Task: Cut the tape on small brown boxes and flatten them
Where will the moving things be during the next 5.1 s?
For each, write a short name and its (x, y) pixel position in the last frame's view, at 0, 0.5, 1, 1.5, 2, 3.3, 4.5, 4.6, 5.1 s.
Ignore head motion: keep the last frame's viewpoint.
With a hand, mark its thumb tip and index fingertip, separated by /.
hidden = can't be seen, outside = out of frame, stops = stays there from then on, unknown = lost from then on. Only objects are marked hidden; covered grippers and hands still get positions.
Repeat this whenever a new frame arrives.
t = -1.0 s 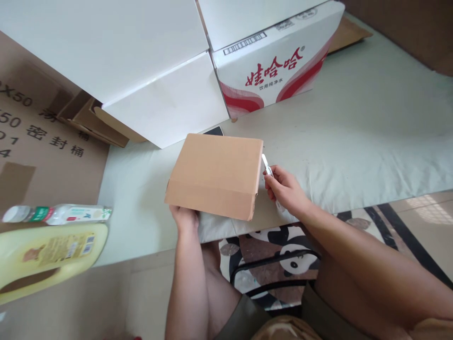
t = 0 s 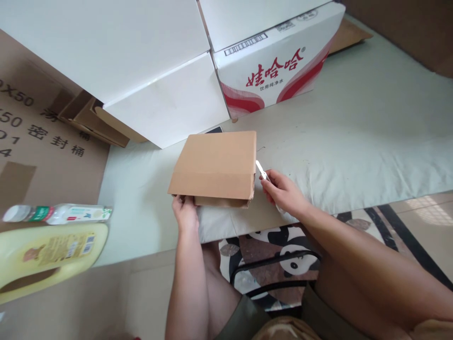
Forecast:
white utility knife: (266, 178) (270, 175) (264, 179) (265, 180) (263, 179) (263, 189) stops
right hand: (260, 180)/(263, 186) (263, 176)/(265, 180) (259, 183)/(262, 189) (259, 182)/(262, 188) (258, 184)/(262, 189) (254, 194)/(260, 195) stops

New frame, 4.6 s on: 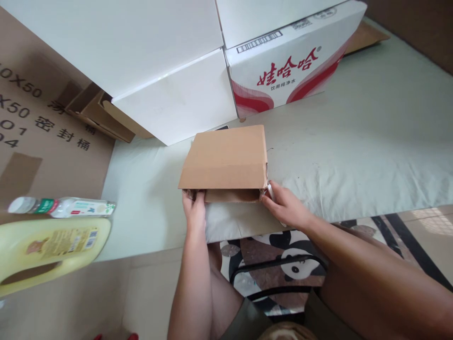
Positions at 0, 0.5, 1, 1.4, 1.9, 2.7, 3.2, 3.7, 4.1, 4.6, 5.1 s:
small brown cardboard box: (225, 162) (225, 163) (225, 162) (225, 163) (226, 162) (226, 163) (225, 163) (225, 163) (224, 163) (222, 163) (211, 153)
left hand: (204, 187)/(194, 180) (204, 186)/(194, 180) (204, 187)/(195, 180) (204, 187)/(194, 180) (205, 188)/(196, 181) (204, 187)/(196, 180) (205, 186)/(195, 178) (204, 186)/(195, 179) (203, 187)/(195, 180) (190, 189)/(189, 184) (188, 190)/(191, 188)
right hand: (261, 196)/(265, 196) (261, 196)/(266, 196) (261, 196)/(266, 196) (261, 196)/(265, 197) (261, 197)/(263, 196) (262, 197)/(263, 196) (261, 197)/(264, 197) (261, 197)/(263, 196) (260, 197)/(262, 196) (259, 196)/(262, 196) (267, 183)/(261, 191)

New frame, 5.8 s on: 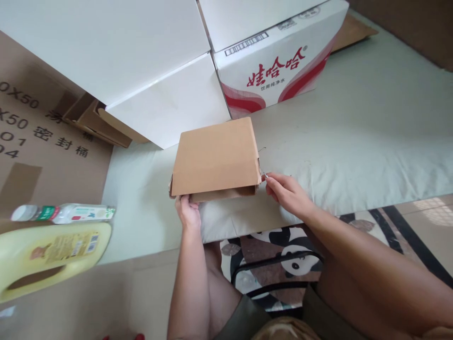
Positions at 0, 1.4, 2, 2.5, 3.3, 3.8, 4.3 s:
small brown cardboard box: (216, 159) (206, 165) (199, 159) (192, 157) (180, 155) (173, 166) (179, 162)
white utility knife: (269, 179) (260, 183) (260, 188) (264, 179) (262, 183) (268, 177) (262, 183)
left hand: (189, 190)/(187, 186) (202, 191)/(196, 186) (199, 189)/(193, 186) unknown
right hand: (265, 177)/(269, 193) (256, 186)/(252, 189) (255, 189)/(251, 192) (261, 184)/(259, 189) (257, 187)/(256, 190) (263, 182)/(260, 178) (255, 187)/(254, 181)

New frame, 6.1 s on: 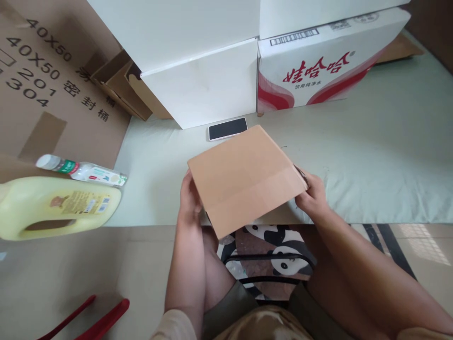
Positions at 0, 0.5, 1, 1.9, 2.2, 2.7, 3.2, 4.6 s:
small brown cardboard box: (245, 179) (236, 181) (202, 164) (282, 204) (280, 205) (287, 219) (281, 222) (266, 220)
white utility knife: (302, 176) (284, 176) (294, 170) (418, 261) (382, 244) (400, 239) (388, 212) (367, 179)
right hand: (288, 183)/(279, 170) (275, 193)/(266, 169) (289, 174)/(286, 171) (368, 214)/(344, 218) (359, 206)/(336, 213) (357, 199)/(343, 207) (365, 187)/(343, 194) (361, 172)/(346, 169)

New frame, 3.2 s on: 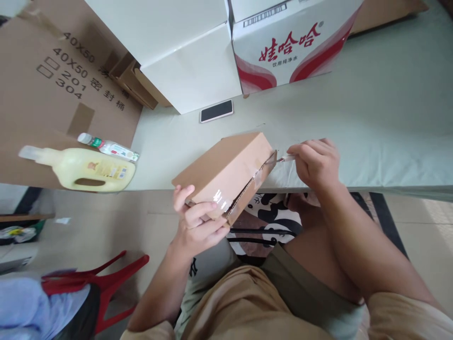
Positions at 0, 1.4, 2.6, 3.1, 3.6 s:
small brown cardboard box: (228, 175) (204, 164) (250, 145) (245, 144) (228, 130)
white utility knife: (289, 158) (311, 144) (273, 136) stops
left hand: (220, 214)/(221, 223) (195, 199)/(181, 200) (213, 151)/(220, 144) (215, 154)/(217, 145) (218, 155)/(211, 150)
right hand: (299, 148)/(288, 157) (318, 142)/(308, 140) (251, 154)/(242, 159) (255, 161)/(258, 160) (256, 153)/(260, 152)

